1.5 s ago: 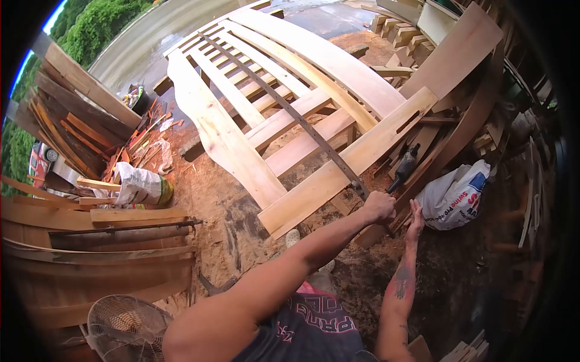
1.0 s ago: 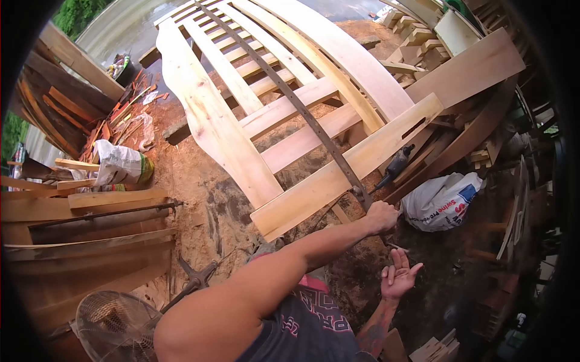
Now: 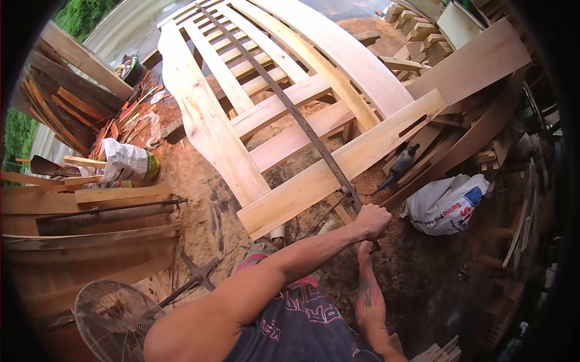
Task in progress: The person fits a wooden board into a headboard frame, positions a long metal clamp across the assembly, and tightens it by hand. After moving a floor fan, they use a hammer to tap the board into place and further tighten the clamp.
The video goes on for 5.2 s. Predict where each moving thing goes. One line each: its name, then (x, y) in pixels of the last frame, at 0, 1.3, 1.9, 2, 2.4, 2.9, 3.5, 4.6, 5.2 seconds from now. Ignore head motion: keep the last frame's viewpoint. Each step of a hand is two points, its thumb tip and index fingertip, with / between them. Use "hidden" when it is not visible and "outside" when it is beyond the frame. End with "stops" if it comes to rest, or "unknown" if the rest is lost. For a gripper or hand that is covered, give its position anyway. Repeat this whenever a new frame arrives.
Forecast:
long metal bar clamp: (292, 108) (296, 115) (300, 121) (306, 126) (312, 126) (309, 141) (309, 146) (298, 120) (309, 120)
left hand: (379, 228)/(378, 224) (385, 232)/(381, 230) (349, 218)/(330, 211) (348, 222)/(342, 215) (366, 217)/(378, 218) (364, 219)/(366, 214) (352, 206)/(344, 196) (334, 232)/(334, 224) (248, 213)/(251, 201)
right hand: (366, 233)/(365, 231) (393, 256)/(394, 247) (403, 246)/(405, 245) (401, 245)/(404, 243) (401, 241)/(407, 239) (386, 236)/(386, 232) (378, 231)/(379, 227) (381, 223)/(381, 225) (386, 253)/(402, 236)

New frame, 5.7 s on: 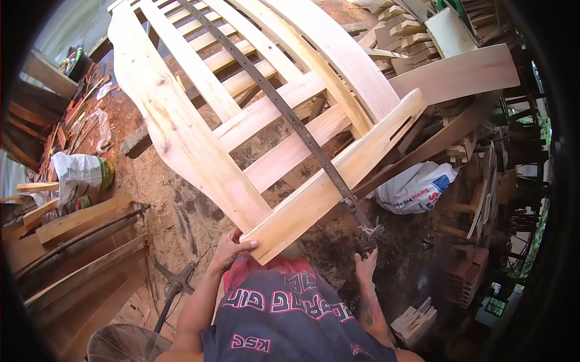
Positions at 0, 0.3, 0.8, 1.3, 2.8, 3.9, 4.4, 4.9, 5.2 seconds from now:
long metal bar clamp: (282, 107) (282, 107) (276, 109) (289, 120) (282, 102) stops
dark wooden mallet: hidden hidden hidden hidden hidden hidden (274, 300) (301, 322) (305, 340)
left hand: (256, 244)/(254, 228) (256, 240)/(237, 223) (381, 239)/(386, 226) (387, 234)/(386, 227) (349, 267)/(359, 261) (160, 132)/(175, 132) (159, 134)/(176, 142) (161, 135)/(178, 144) (238, 214)/(245, 202)
right hand: (357, 256)/(376, 245) (373, 249)/(391, 239) (370, 223)/(373, 215) (353, 271)/(365, 265) outside (295, 354)/(292, 350) (281, 308)/(270, 309) (318, 338)/(298, 330) (317, 342)/(308, 342)

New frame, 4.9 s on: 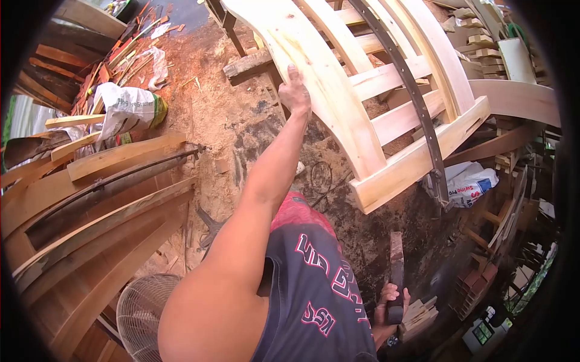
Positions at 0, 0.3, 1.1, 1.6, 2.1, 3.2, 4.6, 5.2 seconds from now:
dark wooden mallet: (396, 274) (377, 297) (382, 313) (385, 251) (403, 310) (454, 295) (500, 161) (486, 207)
left hand: (294, 66)/(301, 81) (365, 162)/(360, 153) (325, 108)/(315, 102) (320, 105)/(316, 104) (322, 103)/(319, 100) (335, 101)/(326, 110) stops
right hand: (407, 290)/(392, 282) (388, 300)/(380, 300) (390, 325)/(382, 319) (396, 266)/(386, 266) (409, 309)/(402, 304) (463, 293)/(459, 292) (507, 174)/(497, 166) (492, 201)/(488, 201)

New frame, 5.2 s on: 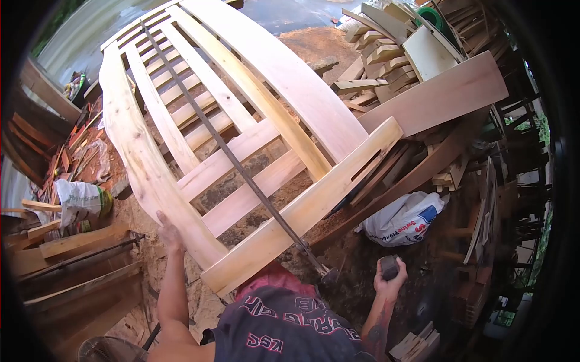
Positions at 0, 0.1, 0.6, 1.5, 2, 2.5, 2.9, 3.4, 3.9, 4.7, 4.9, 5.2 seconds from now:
dark wooden mallet: (389, 267) (361, 229) (413, 236) (394, 272) (356, 236) (371, 253) (425, 249) (401, 174) (379, 242) (369, 243) (356, 221) (365, 227)
left hand: (159, 212)/(173, 216) (160, 211)/(174, 216) (159, 212)/(170, 219) (161, 212)/(173, 218) (162, 214)/(174, 222) (213, 202)/(201, 193) (327, 243)/(327, 224) (324, 243)/(325, 225) (307, 228)/(306, 211) (287, 219)/(270, 219) (287, 219)/(274, 219) (286, 218)/(276, 219)
right hand: (397, 257)/(394, 257) (371, 231)/(363, 233) (420, 228)/(411, 228) (407, 276)/(399, 274) (369, 231)/(360, 231) (392, 262)/(370, 257) (431, 243)/(428, 241) (411, 182)/(397, 180) (394, 245)/(380, 243) (379, 240)/(371, 240) (363, 223)/(355, 226) (376, 233)/(359, 231)

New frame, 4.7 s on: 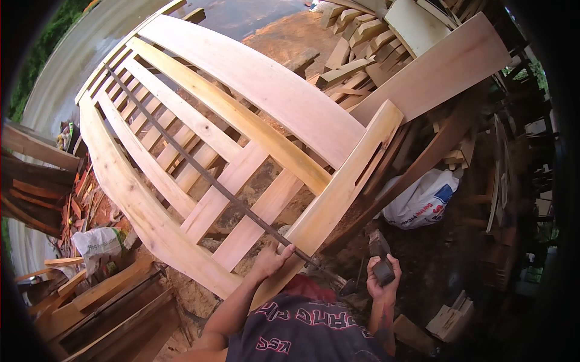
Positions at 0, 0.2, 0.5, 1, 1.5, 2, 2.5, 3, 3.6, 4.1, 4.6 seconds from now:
dark wooden mallet: (381, 257) (363, 242) (373, 246) (381, 247) (385, 257) (361, 250) (392, 266) (370, 253) (401, 346) outside hidden
left hand: (293, 247)/(279, 244) (293, 246)/(282, 244) (292, 246)/(284, 243) (292, 246)/(284, 244) (291, 245)/(287, 243) (291, 245)/(285, 242) (291, 246)/(287, 243) (292, 245)/(285, 244) (290, 260)/(273, 237) (291, 264)/(280, 243) (288, 281)/(279, 255)
right hand: (391, 254)/(382, 253) (371, 243)/(363, 247) (386, 251)/(367, 251) (383, 243)/(375, 247) (402, 261)/(387, 261) (367, 247)/(355, 251) (405, 262)/(392, 261) (382, 253)/(363, 254) (399, 355)/(393, 350) outside outside

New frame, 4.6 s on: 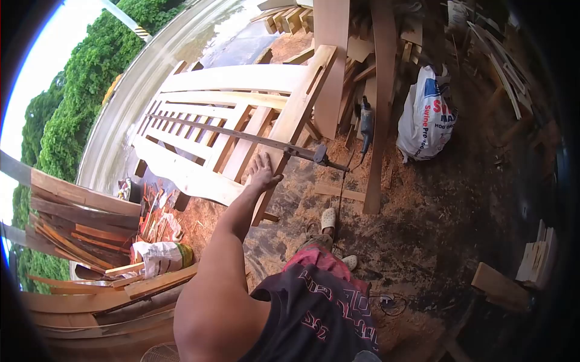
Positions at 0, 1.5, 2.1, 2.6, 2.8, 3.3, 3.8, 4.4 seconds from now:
long metal bar clamp: (232, 133) (217, 125) (225, 125) (220, 120) (217, 125) (208, 118) stops
left hand: (282, 178)/(264, 153) (329, 149)/(325, 153) (330, 145)/(324, 152) (317, 128)/(314, 129) (247, 116)/(235, 117) (220, 128)/(211, 130) stops
right hand: (407, 338)/(409, 341) (343, 133)/(348, 143) (371, 214)/(372, 214) (364, 181)/(365, 185) (339, 166)/(345, 152) (320, 165)/(326, 171) (324, 165)/(333, 164) (353, 145)/(348, 150)

